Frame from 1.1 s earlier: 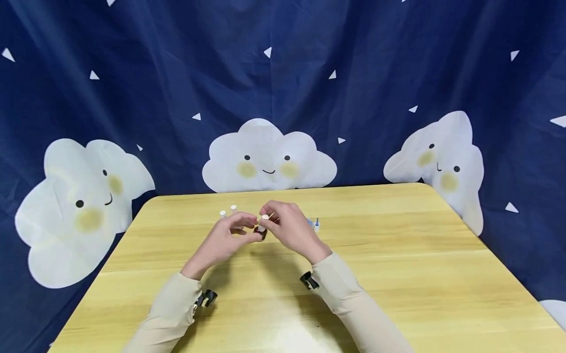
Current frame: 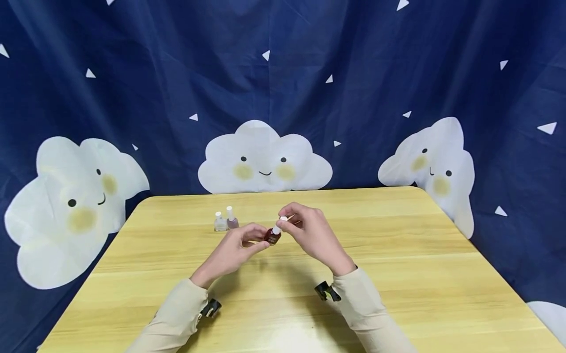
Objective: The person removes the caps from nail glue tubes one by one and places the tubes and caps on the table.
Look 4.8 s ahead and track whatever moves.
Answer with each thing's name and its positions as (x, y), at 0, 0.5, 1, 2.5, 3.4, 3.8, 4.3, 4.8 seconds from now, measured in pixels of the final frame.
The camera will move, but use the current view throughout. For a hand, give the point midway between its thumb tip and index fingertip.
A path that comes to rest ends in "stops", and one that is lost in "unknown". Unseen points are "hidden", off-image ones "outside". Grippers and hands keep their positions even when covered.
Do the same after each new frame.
right hand: (275, 222) (275, 222) (278, 223) (282, 226) (289, 229) stops

